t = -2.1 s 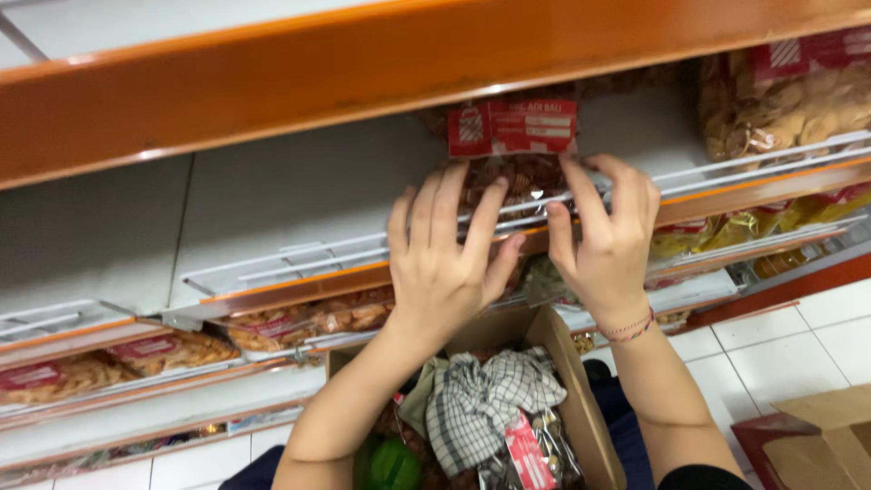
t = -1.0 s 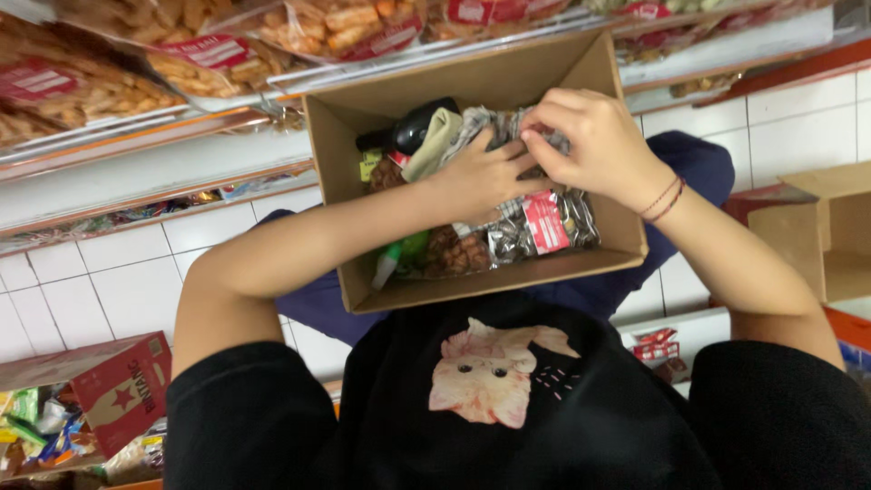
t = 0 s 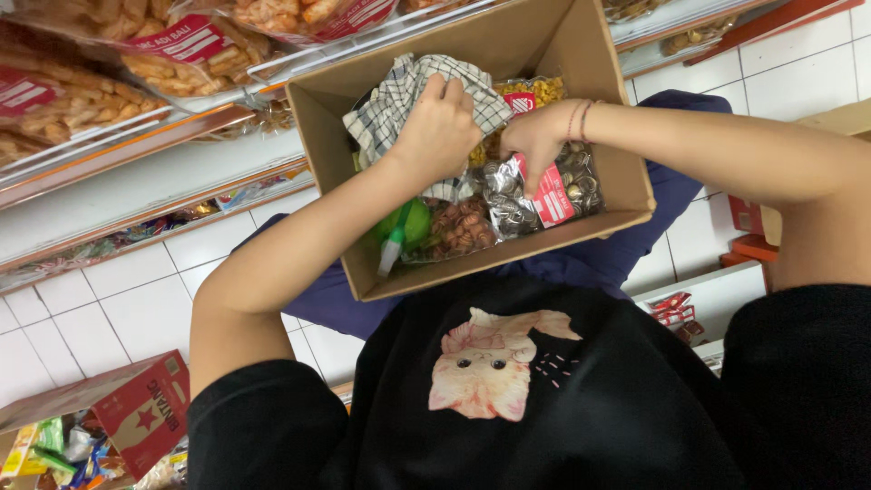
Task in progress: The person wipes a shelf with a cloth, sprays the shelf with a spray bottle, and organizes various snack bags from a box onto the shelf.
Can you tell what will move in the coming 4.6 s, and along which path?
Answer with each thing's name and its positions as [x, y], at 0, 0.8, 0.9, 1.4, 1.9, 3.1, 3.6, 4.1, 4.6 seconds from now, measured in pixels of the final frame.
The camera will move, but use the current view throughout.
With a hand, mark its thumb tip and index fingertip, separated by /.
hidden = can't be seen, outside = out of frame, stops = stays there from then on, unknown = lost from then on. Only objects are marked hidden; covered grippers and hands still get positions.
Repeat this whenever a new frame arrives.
bag of dark striped spiral snacks: [544, 191] [518, 58] [511, 53] [514, 52] [506, 116] outside hidden hidden hidden
checkered cloth: [408, 109] [460, 190] stops
left hand: [457, 146]/[449, 134] [479, 117]/[428, 3] [453, 85]/outside [449, 113]/[437, 10] [499, 132]/[522, 68] [468, 125]/outside unknown
right hand: [532, 197]/[516, 166] [555, 45]/outside [561, 33]/outside [556, 76]/[577, 14] [516, 162]/[515, 67] [525, 65]/outside unknown

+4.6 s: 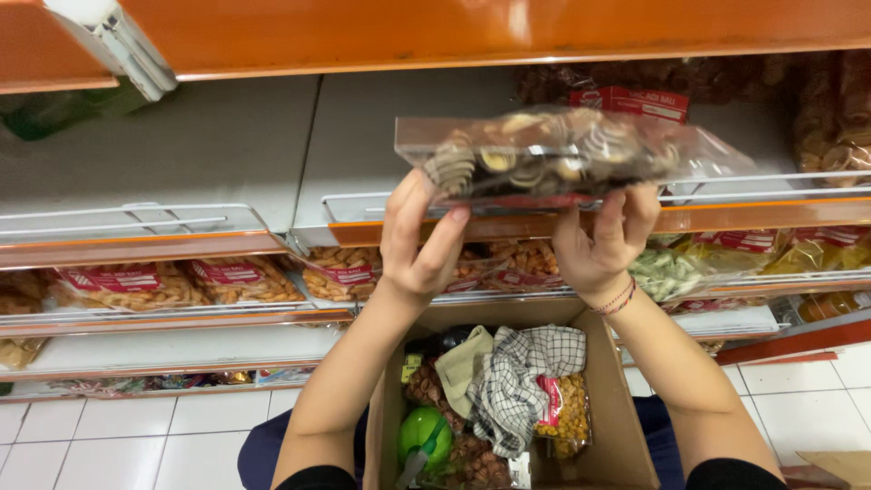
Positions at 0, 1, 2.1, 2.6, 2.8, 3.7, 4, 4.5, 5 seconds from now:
bag of dark striped spiral snacks: [544, 161] [510, 133] [494, 152] stops
checkered cloth: [520, 381] [520, 381] [520, 381] [520, 381] [497, 404] [477, 390] [470, 378] [459, 358] [467, 349]
pale green cloth: [463, 367] [463, 367] [463, 367] [467, 347] [468, 341] hidden hidden [401, 360] [406, 361]
bag of yellow corn snacks: [562, 411] [562, 411] [562, 411] [562, 411] [562, 411] [530, 407] [526, 408] [525, 407] [533, 427]
left hand: [460, 206]/[458, 206] [468, 196]/[447, 165] [478, 227]/[457, 179] [480, 372]/[483, 349] [467, 393]/[494, 372] [442, 416]/[440, 407] [443, 425]/[457, 394] [456, 374]/[450, 375] [465, 374]/[457, 370]
right hand: [585, 197]/[613, 188] [564, 184]/[573, 140] [548, 235]/[564, 204] [507, 368]/[505, 355] [503, 369]/[506, 362] [538, 388]/[528, 362] [532, 401]/[536, 369] [529, 381]/[516, 370] [503, 472]/[497, 460]

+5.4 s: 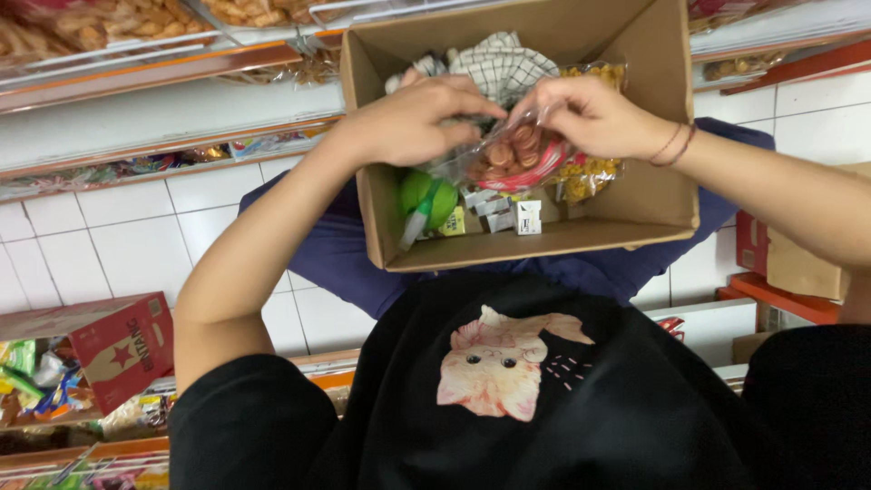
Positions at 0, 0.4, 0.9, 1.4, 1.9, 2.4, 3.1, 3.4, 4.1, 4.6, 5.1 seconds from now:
bag of brown spiral snacks: [514, 152] [561, 113] [548, 114] [618, 65] [680, 7] outside outside outside hidden hidden hidden
left hand: [474, 139]/[502, 116] [536, 93]/[529, 92] [559, 103]/[574, 36] [566, 149]/outside [598, 198]/outside outside unknown
right hand: [542, 117]/[552, 128] [587, 111]/[602, 54] [548, 173]/[548, 69] [578, 166]/[634, 32] [641, 138]/[679, 45] outside unknown

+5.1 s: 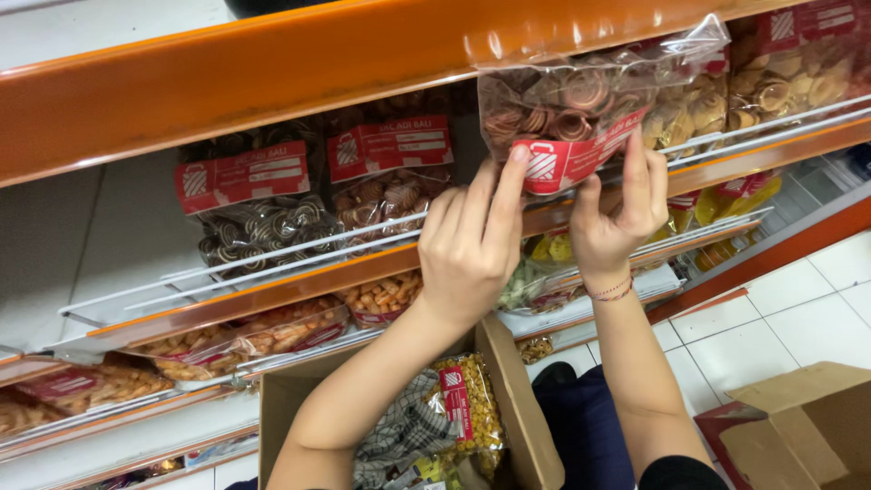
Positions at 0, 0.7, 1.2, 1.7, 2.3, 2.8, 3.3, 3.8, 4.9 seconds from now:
bag of brown spiral snacks: [569, 122] [520, 130] [524, 150] [524, 150] hidden hidden hidden hidden hidden
checkered cloth: [401, 429] [401, 429] [401, 429] [401, 429] [401, 442] [395, 459] outside [480, 469] [453, 484]
pale green cloth: hidden hidden hidden hidden hidden [380, 418] [380, 456] hidden hidden
left hand: [510, 192]/[514, 148] [510, 198]/[517, 149] [524, 275]/[534, 244] [442, 415]/[445, 394] outside/[406, 432] outside/[411, 483] [361, 451]/[363, 409] [344, 484]/[352, 444] [369, 460]/[341, 396]
right hand: [586, 167]/[635, 124] [573, 153]/[575, 144] [571, 201]/[578, 192] [484, 371]/[482, 366] [411, 435]/[415, 426] [444, 472]/[389, 425] outside/[383, 464] [490, 457]/[483, 449] [389, 440]/[393, 426]

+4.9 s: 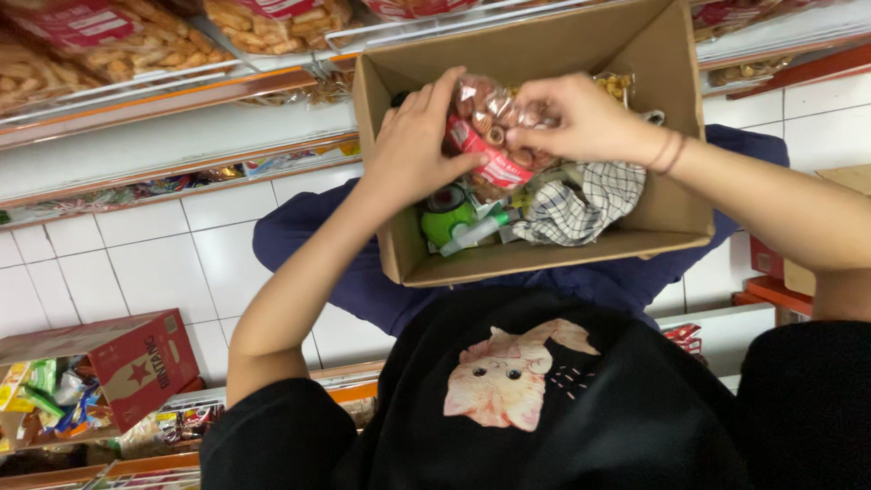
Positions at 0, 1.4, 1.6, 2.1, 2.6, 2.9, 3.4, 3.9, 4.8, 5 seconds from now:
bag of brown spiral snacks: [493, 136] [745, 100] [744, 101] [756, 91] [683, 106] [681, 101] [626, 1] [694, 12] outside [685, 29]
checkered cloth: [585, 201] [603, 201] [586, 199] [662, 148] [604, 242] stops
pale green cloth: hidden hidden hidden [523, 95] [528, 89] [483, 74] [659, 103] [619, 50] [485, 128] [489, 104]
left hand: [478, 161]/[453, 69] [596, 203]/[603, 145] [577, 173]/[600, 132] [518, 163]/[574, 123] [533, 132]/[539, 92] [482, 51]/[504, 35] [643, 162]/[734, 95] [641, 74]/outside [508, 134]/[520, 95] [536, 142]/[535, 69]
right hand: [511, 140]/[514, 125] [717, 128]/[807, 57] [730, 125]/[791, 53] [752, 112]/[807, 37] [693, 121]/[708, 70] [724, 99]/[729, 48] [648, 111]/[665, 27] [726, 26]/outside outside outside

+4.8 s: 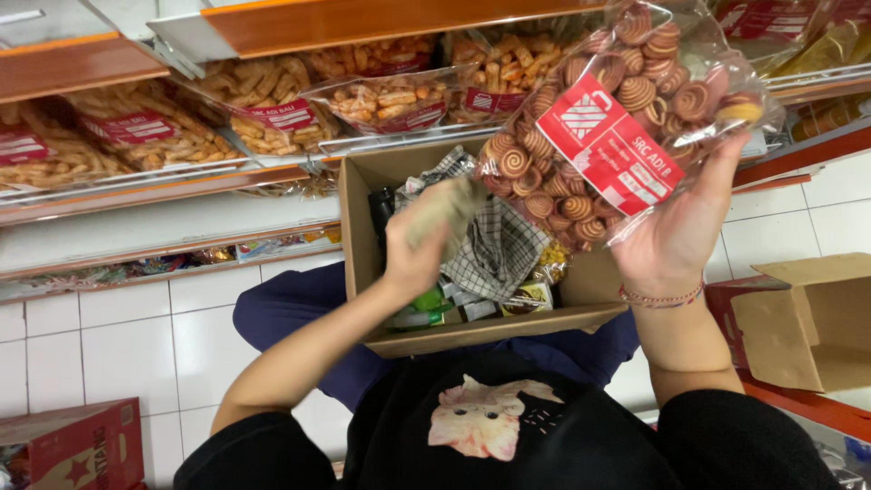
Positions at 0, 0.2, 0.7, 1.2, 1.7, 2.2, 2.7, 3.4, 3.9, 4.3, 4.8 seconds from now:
bag of brown spiral snacks: [612, 136] [563, 153] [515, 171] [521, 184] [561, 174] [517, 146] [524, 145] [603, 205] [624, 226] [601, 215] [552, 205]
checkered cloth: [490, 245] [490, 245] [490, 245] [490, 245] [490, 245] [490, 245] [490, 245] [490, 245] [498, 228] [503, 188] [458, 189]
pale green cloth: [442, 215] [445, 198] [395, 206] [448, 266] [473, 267] [567, 219] [542, 208] [440, 205] [402, 213] stops
left hand: [455, 216]/[465, 191] [476, 223]/[476, 175] [464, 229]/[441, 181] [475, 275]/[467, 278] [477, 271]/[488, 276] [573, 224]/[609, 195] [547, 259]/[581, 228] [427, 210]/[429, 202] [468, 251]/[513, 233] [445, 206]/[492, 188] [541, 244]/[560, 212]
right hand: [744, 141]/[705, 85] [686, 133]/[632, 88] [623, 144]/[628, 127] [713, 182]/[559, 126] [679, 176]/[611, 127] [556, 249]/[583, 168] [600, 172]/[556, 139] [722, 166]/[659, 147] [749, 196]/[691, 185] [692, 194]/[628, 164] [585, 183]/[529, 163]

